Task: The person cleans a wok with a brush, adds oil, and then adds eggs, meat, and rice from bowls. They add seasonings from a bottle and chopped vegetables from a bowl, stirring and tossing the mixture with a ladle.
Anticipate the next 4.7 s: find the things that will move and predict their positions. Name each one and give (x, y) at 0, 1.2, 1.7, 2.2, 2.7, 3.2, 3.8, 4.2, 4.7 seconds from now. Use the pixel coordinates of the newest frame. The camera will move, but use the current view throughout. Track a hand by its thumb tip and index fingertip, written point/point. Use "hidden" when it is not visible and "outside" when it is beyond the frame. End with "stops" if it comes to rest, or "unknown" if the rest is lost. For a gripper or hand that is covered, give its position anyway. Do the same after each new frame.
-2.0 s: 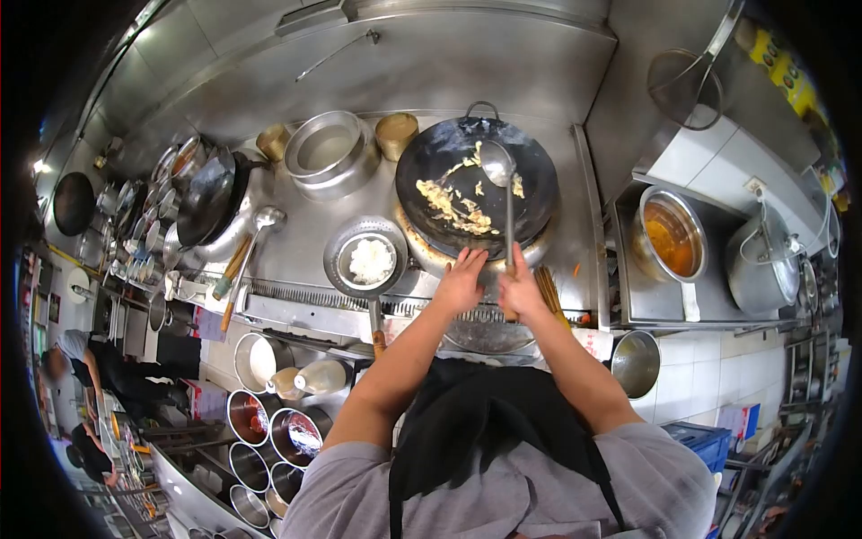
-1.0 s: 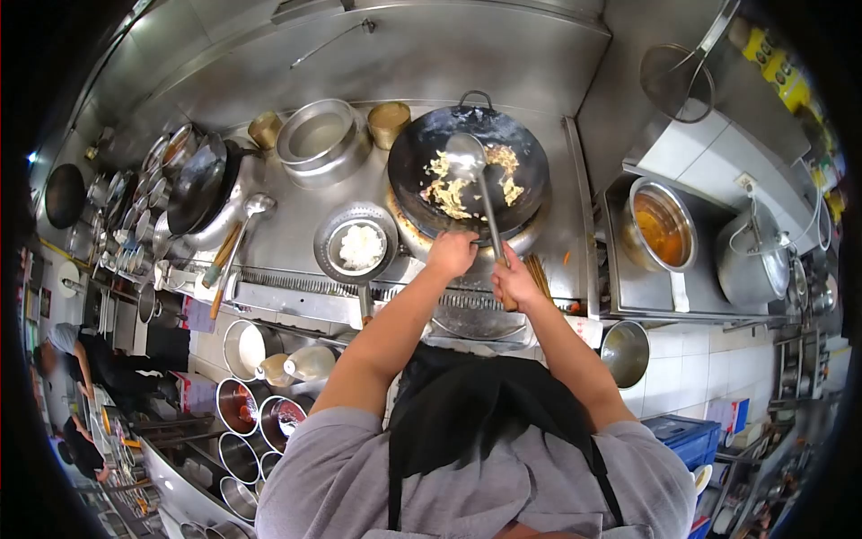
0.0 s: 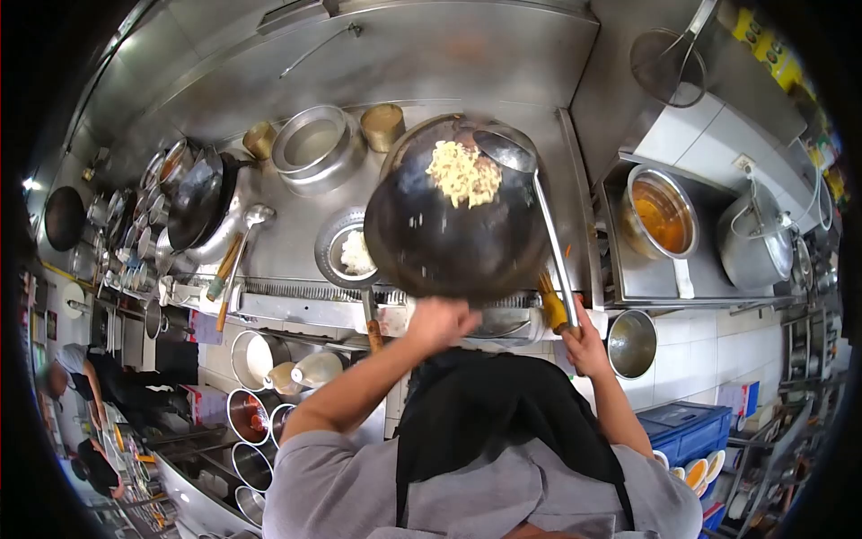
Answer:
black wok: (455, 216) (460, 176) stops
steel ladle with wooden handle: (547, 218) (483, 198) (484, 199) (470, 206) (520, 221) (514, 205) (512, 223) (498, 201) (482, 203)
left hand: (477, 304)/(459, 307) (437, 323)/(443, 308) (439, 327)/(444, 316) (480, 252)/(484, 243) (487, 240)/(475, 247) (487, 251)/(475, 256) (471, 256)/(467, 249) (428, 295)/(428, 272) (367, 275)/(355, 273)
right hand: (563, 338)/(573, 297) (497, 253)/(506, 229) (498, 264)/(506, 234) (496, 259)/(497, 234) (570, 282)/(561, 242) (578, 259)/(553, 223) (586, 287)/(565, 243) (506, 268)/(520, 240) (497, 255)/(504, 228)

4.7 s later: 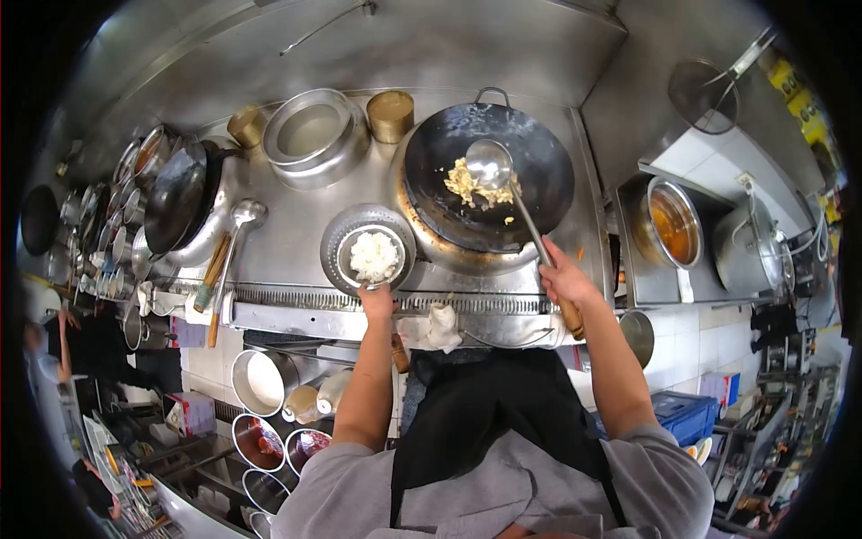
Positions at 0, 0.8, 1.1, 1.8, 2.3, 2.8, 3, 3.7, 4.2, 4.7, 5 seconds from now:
steel ladle with wooden handle: (524, 216) (543, 202) (547, 196) (517, 205) (575, 197) (530, 230) (565, 198) (567, 242) (568, 201) (587, 229) (598, 236)
small steel rice bowl: (372, 256) (371, 256) (371, 256) (371, 256) (371, 256) (372, 256) (371, 255) (361, 256) (402, 200) (442, 178) (488, 171)
left hand: (387, 285)/(369, 282) (417, 297)/(400, 288) (399, 302)/(386, 296) (406, 308)/(398, 300) (391, 296)/(383, 293) (384, 285)/(384, 288) (378, 285)/(379, 286) (367, 276)/(363, 274) (401, 238)/(396, 230) (431, 202)/(430, 196) (468, 196)/(471, 186)
right hand: (541, 272)/(544, 242) (568, 258)/(562, 228) (562, 251)/(560, 222) (551, 262)/(546, 227) (579, 260)/(583, 222) (571, 291)/(561, 254) (576, 258)/(579, 222) (624, 308)/(614, 270) (572, 272)/(577, 236) (619, 313)/(619, 276) (615, 327)/(621, 289)

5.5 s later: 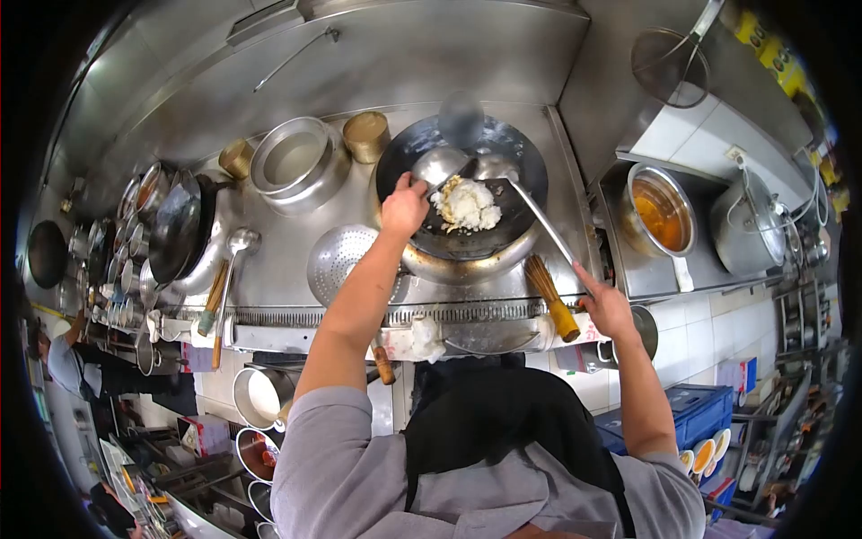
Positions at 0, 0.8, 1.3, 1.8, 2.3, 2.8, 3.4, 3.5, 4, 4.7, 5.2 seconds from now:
steel ladle with wooden handle: (539, 216) (543, 208) (512, 244) (493, 232) (504, 235) (496, 234) (503, 231) (504, 230) (517, 212) (532, 121) (460, 159)
small steel rice bowl: (440, 170) (353, 391) outside outside outside outside hidden hidden hidden hidden hidden
plastic squeeze bottle of sauce: (326, 405) (326, 405) (326, 405) (326, 405) (326, 405) (326, 404) (364, 233) (392, 211) (388, 219) (328, 403) (328, 403)
left hand: (415, 194)/(411, 189) (371, 430)/(370, 432) outside outside (404, 486)/(392, 490) (344, 389)/(319, 419) (359, 266)/(341, 221) (382, 240)/(376, 193) (396, 252)/(359, 220) (357, 420)/(325, 425) (414, 346)/(394, 326)
right hand: (588, 303)/(580, 264) (581, 275)/(564, 245) (545, 285)/(529, 264) (536, 259)/(513, 246) (545, 275)/(524, 259) (541, 298)/(526, 276) (530, 300)/(529, 261) (534, 303)/(532, 264) (539, 279)/(536, 243) (550, 28)/(557, 38) (456, 92)/(476, 99)

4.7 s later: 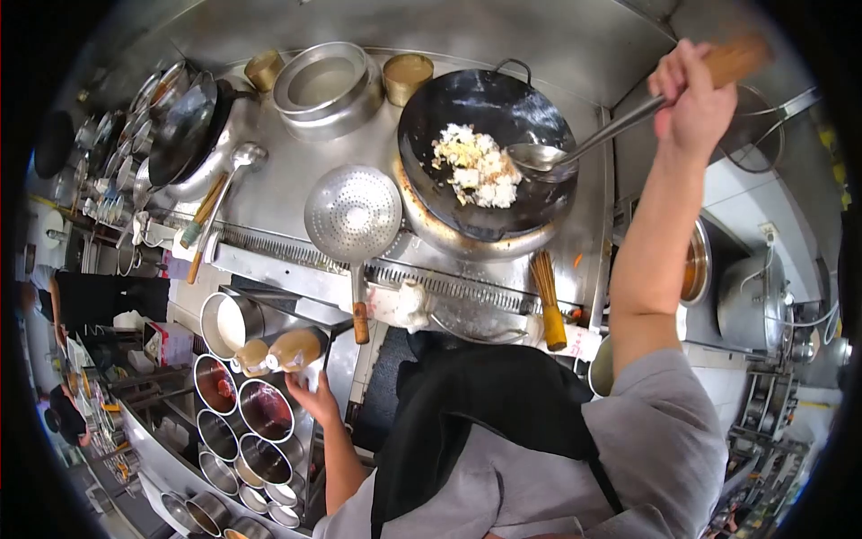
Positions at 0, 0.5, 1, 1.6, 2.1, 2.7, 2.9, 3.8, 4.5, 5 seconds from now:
black wok: (488, 154) (488, 154) (485, 151) (484, 184) (489, 173) (484, 171) (487, 173) (489, 159) (487, 154) (486, 161)
steel ladle with wooden handle: (613, 128) (515, 138) (520, 128) (619, 167) (560, 153) (529, 132) (548, 111) (611, 97) (573, 93) (575, 117)
left hand: (321, 374)/(287, 371) (398, 315)/(383, 289) (479, 252)/(482, 240) (513, 276)/(492, 278) (499, 279)/(480, 280) (489, 285)/(475, 286) (487, 282)/(471, 283) (499, 243)/(490, 241) (498, 241)/(485, 242) (503, 252)/(486, 253)
right hand: (670, 41)/(673, 55) (536, 62)/(555, 78) (533, 69)/(548, 83) (709, 84)/(703, 103) (604, 53)/(612, 79) (551, 52)/(561, 72) (570, 7)/(583, 32) (606, 41)/(616, 58) (575, 34)/(583, 53) (607, 57)/(608, 72)

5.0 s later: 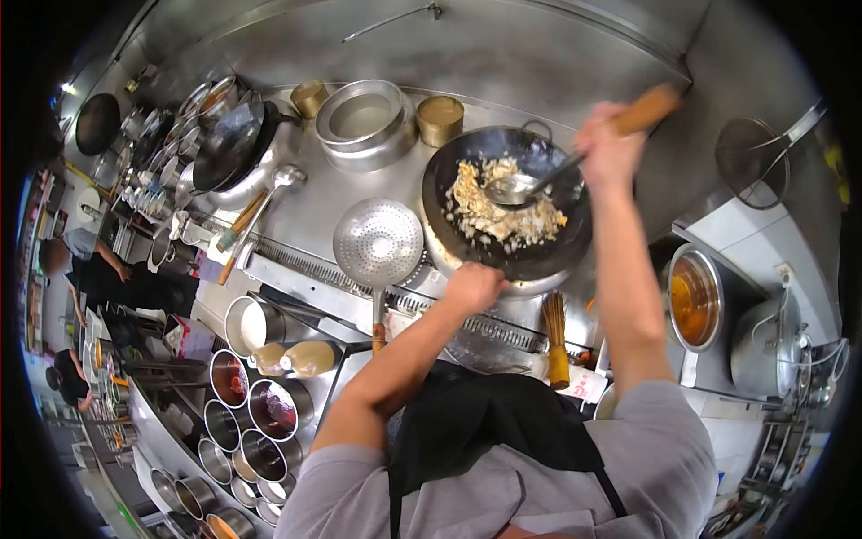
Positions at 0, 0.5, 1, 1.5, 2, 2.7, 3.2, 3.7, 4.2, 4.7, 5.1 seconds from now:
black wok: (506, 203) (492, 218) (483, 227) (477, 235) (475, 230) (500, 189) (507, 189) stops
steel ladle with wooden handle: (568, 162) (547, 156) (552, 153) (565, 140) (562, 147) (522, 136) (521, 151) (523, 142) (536, 176) (554, 181) (577, 161)
left hand: (508, 287)/(492, 287) (487, 327)/(477, 325) (478, 337)/(468, 333) (472, 348)/(458, 347) (473, 334)/(461, 333) (508, 278)/(496, 281) stops
right hand: (597, 103)/(599, 118) (583, 93)/(593, 111) (580, 71)/(591, 88) (589, 53)/(603, 69) (573, 54)/(586, 71) (497, 93)/(516, 110) (500, 110)/(517, 127) (523, 111)/(533, 134) (525, 147)/(536, 163) (578, 133)/(578, 153) (602, 101)/(606, 115)

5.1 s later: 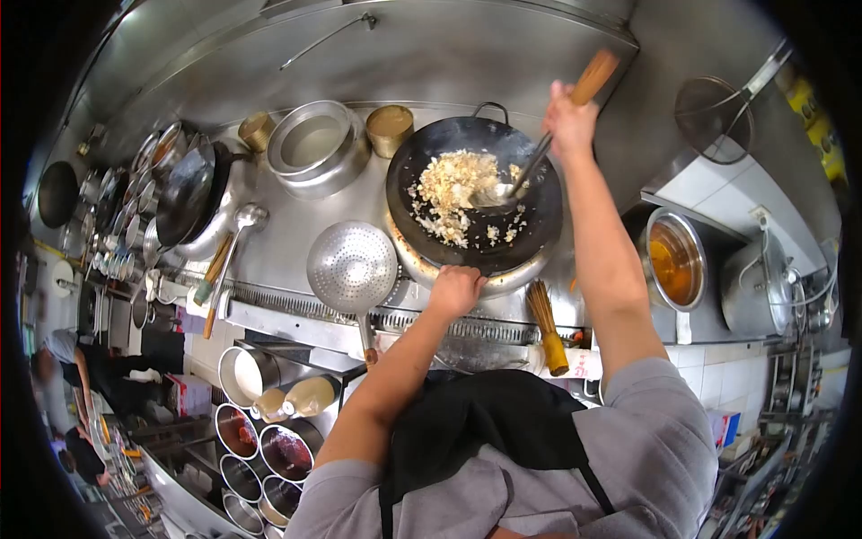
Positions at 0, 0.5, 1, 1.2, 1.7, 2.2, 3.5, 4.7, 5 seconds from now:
black wok: (474, 195) (470, 196) (452, 215) (445, 246) (444, 249) (449, 253) (458, 244) (471, 197) (467, 198)
steel ladle with wooden handle: (537, 154) (516, 155) (481, 200) (502, 159) (514, 180) (527, 181) (514, 183) (514, 148) (507, 152)
left hand: (483, 277)/(472, 281) (483, 280)/(473, 284) (481, 301)/(470, 303) (464, 362)/(455, 361) (461, 365)/(449, 365) (465, 367)/(452, 365) (477, 341)/(464, 341) (482, 281)/(477, 280) (481, 283)/(476, 283)
right hand: (554, 88)/(560, 102) (518, 122)/(530, 141) (514, 100)/(525, 115) (535, 65)/(543, 86) (556, 113)/(562, 134) (561, 109)/(570, 127) (533, 104)/(542, 127) (506, 75)/(523, 98) (500, 80)/(517, 96)

